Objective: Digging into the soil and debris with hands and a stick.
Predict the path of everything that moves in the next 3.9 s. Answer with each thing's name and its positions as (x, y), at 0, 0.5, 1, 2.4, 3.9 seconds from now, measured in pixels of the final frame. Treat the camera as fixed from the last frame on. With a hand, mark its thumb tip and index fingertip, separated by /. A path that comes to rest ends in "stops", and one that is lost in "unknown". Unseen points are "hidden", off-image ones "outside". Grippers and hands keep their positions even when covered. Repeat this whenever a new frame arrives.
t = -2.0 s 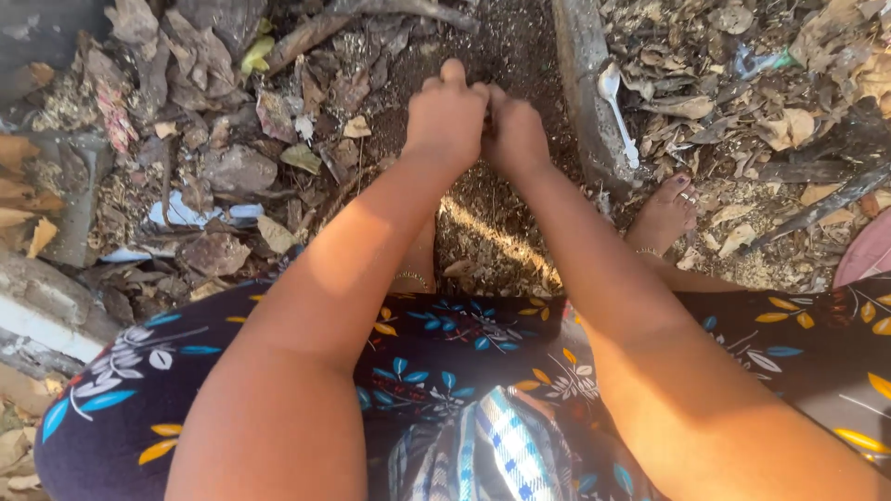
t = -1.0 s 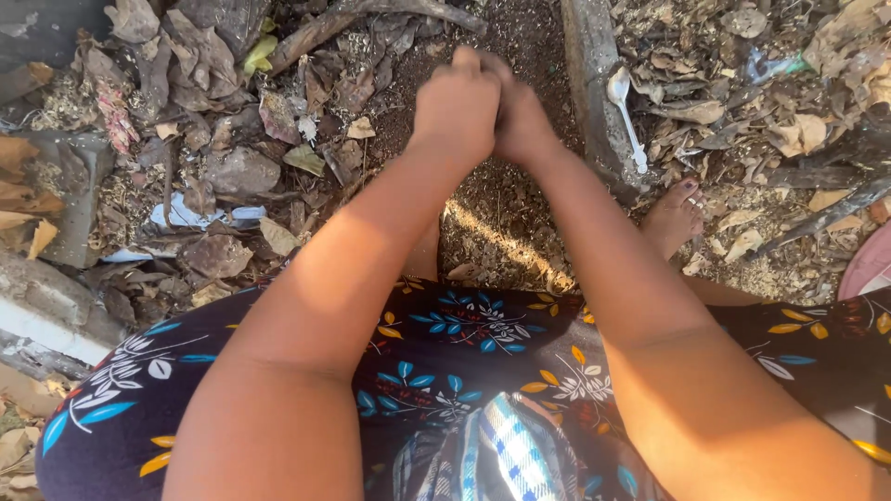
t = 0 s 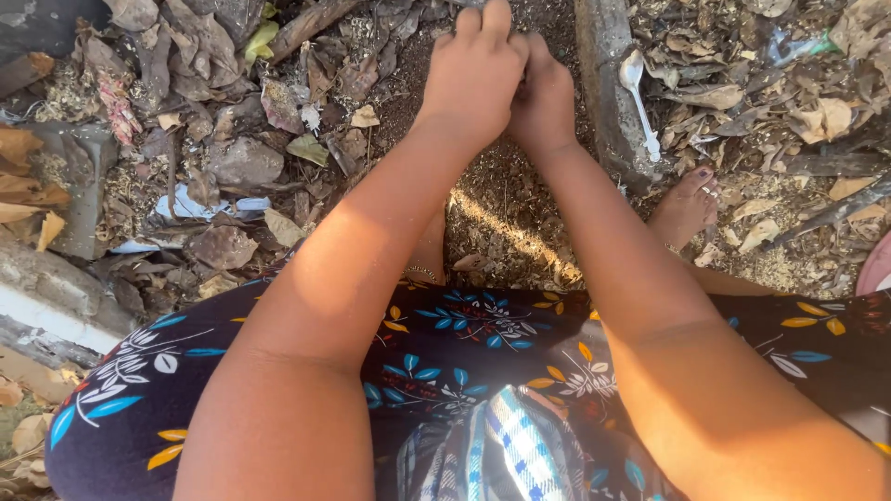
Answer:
short thick grey-brown wooden stick: (522, 85) (514, 76) hidden (518, 56) (510, 20)
left hand: (491, 89)/(502, 59) (487, 96)/(494, 67) (509, 98)/(530, 59) outside (533, 12)/outside
right hand: (493, 74)/(515, 61) (496, 79)/(504, 57) (494, 88)/(508, 67) (486, 80)/(494, 59) (474, 72)/(484, 53)

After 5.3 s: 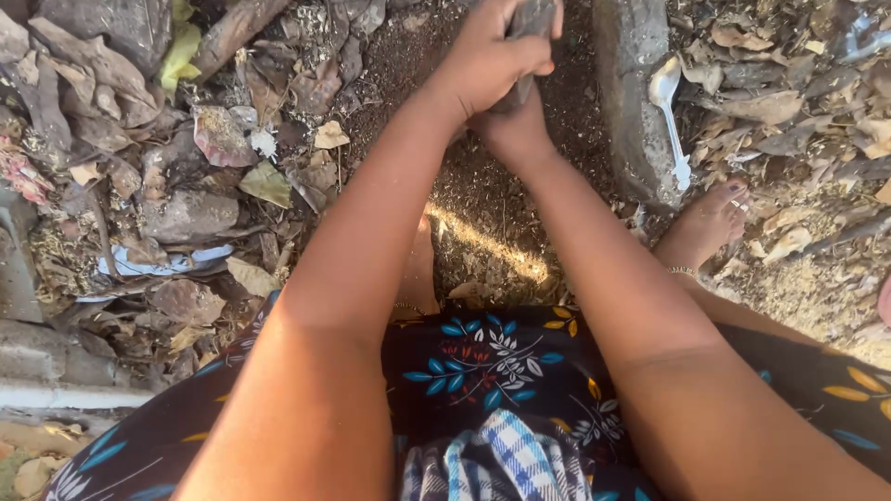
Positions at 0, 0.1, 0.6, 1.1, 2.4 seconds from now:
left hand: (543, 59)/(549, 39) (539, 39)/(547, 16) (540, 48)/(543, 26) (534, 57)/(548, 32) (543, 63)/(562, 40)

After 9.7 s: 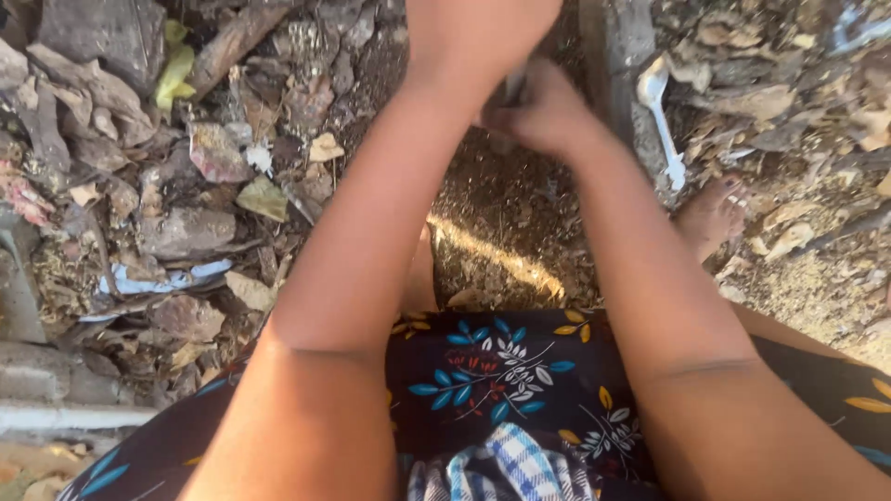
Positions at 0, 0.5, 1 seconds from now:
right hand: (476, 117)/(487, 83) (465, 130)/(474, 97) (479, 146)/(475, 125)

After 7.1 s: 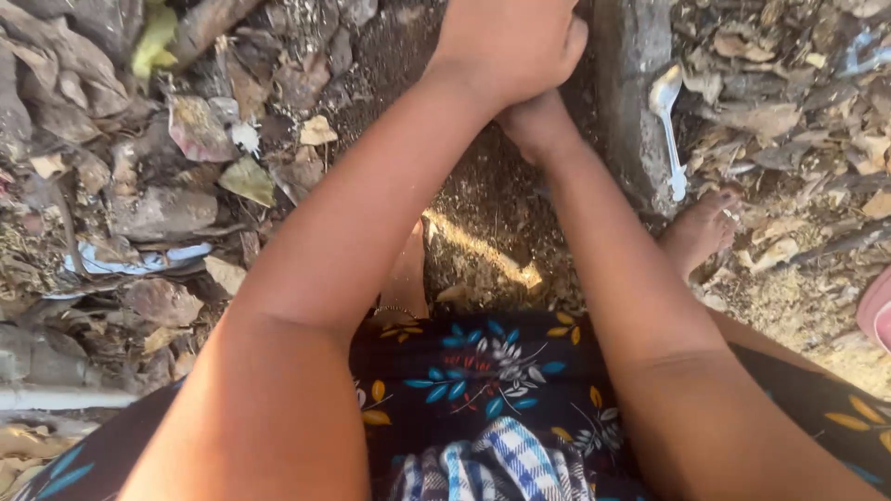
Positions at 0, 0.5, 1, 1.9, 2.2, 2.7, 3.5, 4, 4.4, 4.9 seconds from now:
left hand: (571, 24)/(559, 8) (589, 36)/(585, 12) (596, 11)/(573, 5) (596, 33)/(579, 23) (593, 69)/(581, 57) (564, 115)/(539, 97) (536, 186)/(507, 167) (529, 187)/(519, 168) (549, 155)/(536, 137) (551, 147)/(534, 136)
right hand: (477, 95)/(479, 70) (478, 103)/(486, 68) (485, 95)/(493, 63) (480, 91)/(473, 70) (481, 79)/(474, 58) (459, 111)/(459, 75) (492, 202)/(511, 173) (480, 182)/(483, 154) (494, 161)/(498, 127) (495, 160)/(499, 130)

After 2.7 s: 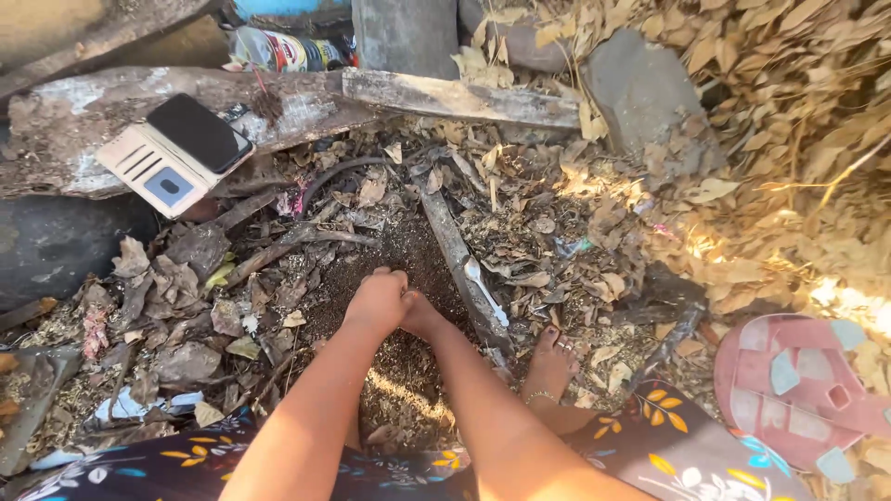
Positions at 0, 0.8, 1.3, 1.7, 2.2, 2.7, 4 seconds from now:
left hand: (411, 297)/(400, 291) (389, 315)/(379, 313) (398, 328)/(394, 322) (400, 309)/(397, 304) (402, 307)/(397, 305) (402, 307)/(397, 303) (407, 273)/(395, 280)
right hand: (378, 314)/(380, 300) (390, 349)/(401, 335) (390, 349)/(392, 335) (396, 335)/(399, 320) (396, 334)/(399, 321) (390, 336)/(390, 317) (379, 314)/(385, 296)

